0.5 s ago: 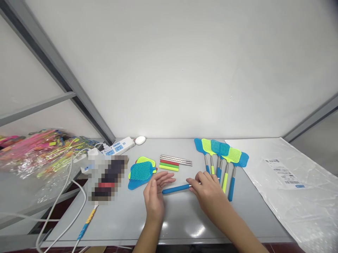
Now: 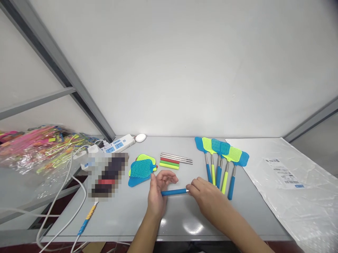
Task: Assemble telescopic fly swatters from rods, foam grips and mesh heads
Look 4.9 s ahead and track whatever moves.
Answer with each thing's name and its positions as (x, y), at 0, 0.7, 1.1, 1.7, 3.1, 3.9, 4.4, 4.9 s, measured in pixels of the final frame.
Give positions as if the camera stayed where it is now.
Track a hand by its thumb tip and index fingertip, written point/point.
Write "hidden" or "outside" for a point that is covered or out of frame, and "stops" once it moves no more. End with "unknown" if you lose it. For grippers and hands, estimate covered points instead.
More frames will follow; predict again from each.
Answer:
blue foam grip: (174, 192) (166, 196) (154, 202) (110, 224) (179, 218) (184, 218) (186, 215) (185, 216)
telescopic metal rod: (189, 190) (181, 196) (169, 199) (108, 203) (195, 202) (203, 208) (206, 204) (206, 206)
blue mesh swatter head: (142, 169) (142, 169) (142, 169) (136, 174) (219, 204) (233, 196) (241, 198) (243, 200)
left hand: (153, 173)/(174, 177) (163, 178)/(164, 182) (149, 181)/(157, 186) (114, 211)/(123, 211) (187, 216)/(184, 226) (191, 219)/(188, 223) (190, 214)/(186, 221) (190, 215)/(187, 221)
right hand: (199, 193)/(190, 195) (190, 197)/(192, 203) (173, 201)/(176, 207) (136, 192)/(131, 171) (227, 200)/(222, 193) (248, 209)/(236, 203) (257, 213)/(245, 201) (259, 215)/(249, 204)

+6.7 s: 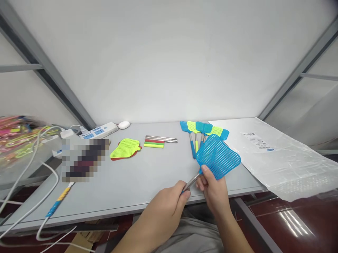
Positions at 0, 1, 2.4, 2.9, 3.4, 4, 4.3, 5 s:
blue foam grip: hidden hidden (147, 174) (115, 159) (100, 169) (67, 162) (86, 166) (118, 165)
telescopic metal rod: (192, 181) (204, 166) (224, 180) (241, 177) (219, 171) (192, 167) (218, 165) (235, 173)
blue mesh swatter head: (218, 157) (282, 164) (333, 188) outside outside (290, 169) (309, 171) hidden
left hand: (189, 193)/(187, 200) (170, 170)/(163, 171) (192, 178)/(186, 188) (163, 160)/(148, 172) unknown
right hand: (201, 166)/(206, 175) (256, 160)/(254, 167) (209, 170)/(203, 181) (277, 175)/(271, 190) (245, 163)/(239, 178) (211, 163)/(207, 172) (244, 161)/(242, 169) (226, 167)/(217, 171)

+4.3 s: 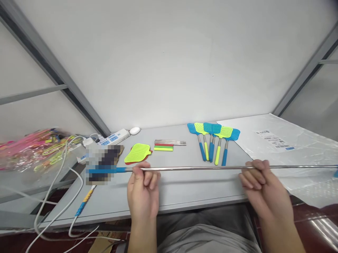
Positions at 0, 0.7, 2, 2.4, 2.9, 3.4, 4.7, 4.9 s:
blue foam grip: (107, 170) (133, 169) (144, 170) (168, 176) (154, 165) (117, 165) (154, 172) (156, 172)
telescopic metal rod: (230, 167) (248, 175) (238, 170) (257, 173) (251, 182) (200, 170) (228, 178) (228, 176)
blue mesh swatter head: (336, 173) hidden outside outside outside (304, 176) (328, 184) (319, 176)
left hand: (138, 164)/(150, 165) (149, 168)/(159, 168) (163, 167)/(170, 167) (186, 173)/(192, 172) (167, 163)/(174, 164) (128, 162)/(135, 163) (172, 170)/(181, 171) (174, 170)/(182, 171)
right hand: (258, 162)/(257, 170) (238, 168)/(229, 173) (239, 167)/(232, 169) (231, 170)/(225, 173) (225, 174)/(219, 173) (237, 172)/(233, 169) (233, 179)/(232, 177) (237, 176)/(234, 174)

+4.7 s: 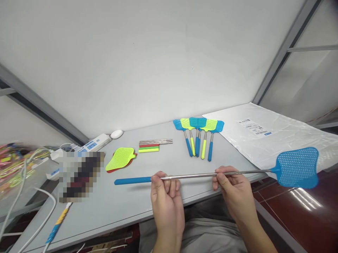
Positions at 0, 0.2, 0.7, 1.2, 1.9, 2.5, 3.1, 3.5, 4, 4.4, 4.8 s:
blue foam grip: (133, 181) (136, 180) (112, 177) (116, 176) (132, 178) (143, 177) (150, 188) (183, 190) (203, 184) (207, 184) (186, 145)
telescopic metal rod: (211, 174) (211, 171) (183, 169) (186, 168) (196, 171) (194, 170) (199, 175) (206, 180) (222, 169) (212, 167) (187, 132)
blue mesh swatter head: (297, 168) (290, 161) (262, 159) (268, 161) (270, 163) (254, 164) (260, 161) (245, 167) (252, 148) (225, 134) (189, 116)
left hand: (154, 175)/(164, 175) (156, 174)/(165, 174) (129, 170)/(137, 169) (112, 172)/(122, 168) (133, 176)/(145, 169) (142, 170)/(153, 168) (133, 171)/(148, 178) (168, 174)/(181, 192) (205, 187)/(206, 185) (207, 179)/(205, 186) (186, 137)/(185, 145)
right hand: (217, 174)/(216, 171) (220, 170)/(218, 168) (250, 157)/(237, 157) (248, 158)/(242, 157) (248, 162)/(247, 160) (237, 161)/(232, 160) (241, 162)/(237, 160) (224, 172)/(217, 170) (236, 161)/(229, 158) (218, 155)/(215, 158) (212, 152)/(207, 149)

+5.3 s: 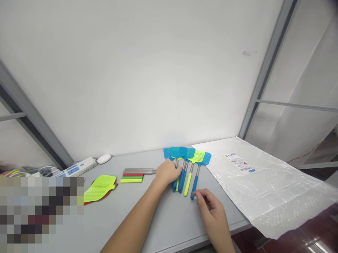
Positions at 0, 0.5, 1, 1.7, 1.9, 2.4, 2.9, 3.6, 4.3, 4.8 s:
blue foam grip: (173, 182) (177, 183) (180, 184) (183, 184) stops
telescopic metal rod: (177, 164) (178, 164) (183, 165) (187, 167) (187, 167) (187, 167) (187, 167) (187, 167) (186, 170) (191, 171)
blue mesh swatter head: (178, 152) (179, 153) (185, 152) (187, 155) (187, 155) (187, 155) (187, 155) (187, 155) (185, 153) (195, 151)
neon yellow foam grip: (131, 181) (131, 181) (131, 181) (131, 181) (131, 181) (132, 187) (135, 190) (141, 194) stops
left hand: (179, 167)/(175, 173) (178, 168)/(175, 176) (181, 167)/(180, 174) (144, 171)/(145, 175) (121, 179)/(124, 180) (131, 189)/(132, 187) (137, 192)/(138, 187) (178, 194)/(179, 184) (181, 191)/(180, 184) (180, 189)/(180, 184)
right hand: (198, 194)/(192, 194) (196, 194)/(192, 195) (196, 195)/(192, 194) (195, 198)/(193, 197) (190, 199)/(191, 197) (147, 170)/(149, 173) (144, 172)/(147, 174) (188, 169)/(186, 172) (182, 173)/(184, 174) (187, 173)/(189, 175)

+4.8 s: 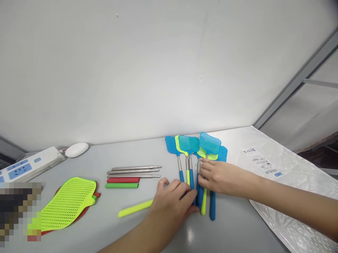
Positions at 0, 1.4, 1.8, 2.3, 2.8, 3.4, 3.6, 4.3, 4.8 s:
blue mesh swatter head: (210, 143) (207, 151) stops
neon yellow foam grip: (137, 207) (137, 207) (137, 207) (137, 207) (142, 217) (133, 197) (133, 197) (127, 234) (110, 234)
telescopic metal rod: (136, 168) (137, 170) (139, 158) (171, 151) (183, 176) (179, 182) (177, 185) (174, 208) (148, 217)
left hand: (199, 206)/(196, 196) (137, 228)/(127, 210) (63, 200)/(61, 189) (152, 204)/(142, 202) (144, 230)/(137, 219) (126, 204)/(132, 198) (126, 205)/(132, 199) outside/(144, 209) outside/(106, 208)
right hand: (205, 179)/(207, 181) (147, 170)/(147, 171) (149, 158)/(152, 159) (181, 159)/(183, 157) (199, 173)/(193, 168) (195, 180)/(187, 176) (195, 181)/(187, 177) (183, 205)/(177, 201) (158, 217)/(160, 218)

